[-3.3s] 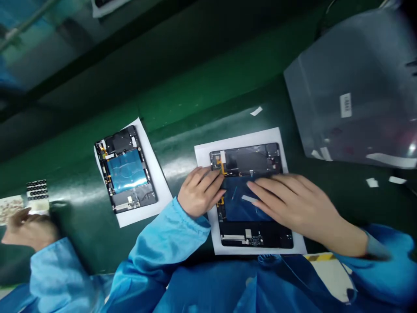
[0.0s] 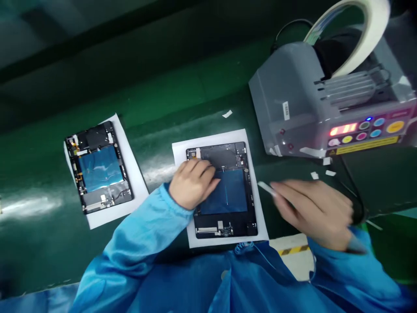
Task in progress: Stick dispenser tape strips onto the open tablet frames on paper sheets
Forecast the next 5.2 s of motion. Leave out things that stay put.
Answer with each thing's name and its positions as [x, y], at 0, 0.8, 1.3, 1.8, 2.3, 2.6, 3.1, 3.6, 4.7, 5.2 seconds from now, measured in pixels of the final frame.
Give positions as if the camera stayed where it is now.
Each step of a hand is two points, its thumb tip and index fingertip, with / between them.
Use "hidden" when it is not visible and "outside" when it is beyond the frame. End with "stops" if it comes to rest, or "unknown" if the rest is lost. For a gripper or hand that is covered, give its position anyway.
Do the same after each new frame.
white tape strip: hidden [236, 184] [240, 178] [237, 183] [240, 181] [240, 181] [238, 156] [239, 159] [239, 163] [239, 163]
left hand: [218, 174]/[212, 169] [238, 160]/[237, 164] [241, 166]/[237, 168] [234, 163]/[232, 165] [235, 166]/[235, 166] [236, 164]/[235, 165] [235, 163]/[234, 163] [236, 164]/[234, 164] [189, 185]/[191, 182] [191, 182]/[194, 178]

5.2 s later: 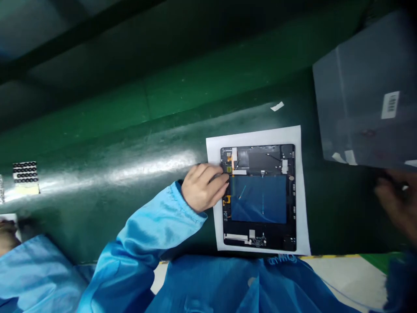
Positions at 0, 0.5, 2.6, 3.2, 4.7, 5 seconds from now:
black tweezers: hidden [319, 211] hidden [241, 155] stops
left hand: [228, 182]/[230, 177] [231, 177]/[233, 170] [237, 161]/[235, 161] [231, 154]/[231, 158] [232, 155]/[232, 156] [233, 157]/[233, 154]

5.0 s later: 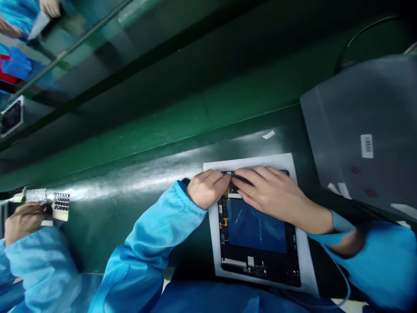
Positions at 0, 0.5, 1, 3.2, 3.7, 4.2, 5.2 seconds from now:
stack of tablet frames and paper sheets: hidden hidden hidden hidden outside [215, 186] [239, 168]
black tweezers: [241, 178] [240, 178] [237, 178] hidden [342, 162] stops

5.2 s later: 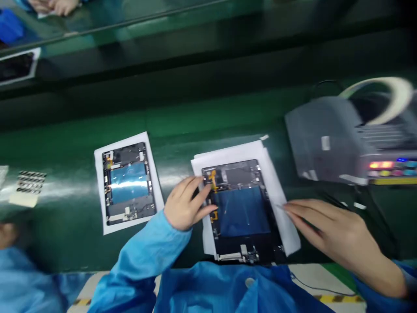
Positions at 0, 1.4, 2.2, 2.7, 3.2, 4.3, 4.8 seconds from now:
white tape strip: [280, 207] [211, 172] stops
white tape strip: hidden hidden [369, 202] [225, 210] [225, 196] [219, 190] hidden
left hand: [211, 209]/[209, 188] [216, 201]/[215, 178] [213, 193]/[217, 178] [218, 216]/[216, 193] [220, 204]/[220, 190] [221, 205]/[219, 194] [216, 198]/[226, 187]
right hand: [295, 216]/[286, 206] [224, 185]/[211, 178] [365, 222]/[390, 197] [229, 203]/[221, 186] [233, 195]/[221, 191] [231, 192]/[222, 193] unknown

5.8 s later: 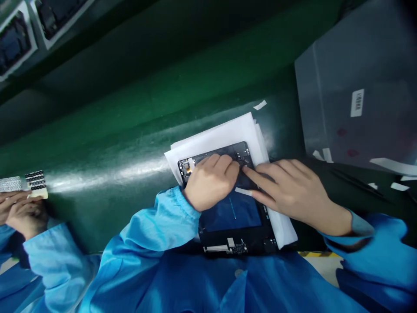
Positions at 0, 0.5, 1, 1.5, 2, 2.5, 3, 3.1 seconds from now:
white tape strip: [243, 191] [248, 189] [242, 186] [245, 189] [252, 161] [242, 163] stops
left hand: [236, 168]/[233, 168] [241, 171]/[238, 171] [240, 167]/[238, 170] [240, 180]/[240, 170] [239, 180]/[240, 170] [239, 180]/[241, 169] [238, 172]/[237, 169] [238, 170]/[236, 168]
right hand: [250, 188]/[247, 170] [252, 187]/[247, 168] [249, 183]/[244, 164] [247, 183]/[244, 167] [262, 172]/[254, 163] [253, 175]/[246, 167] [257, 179]/[246, 164] [256, 178]/[246, 164]

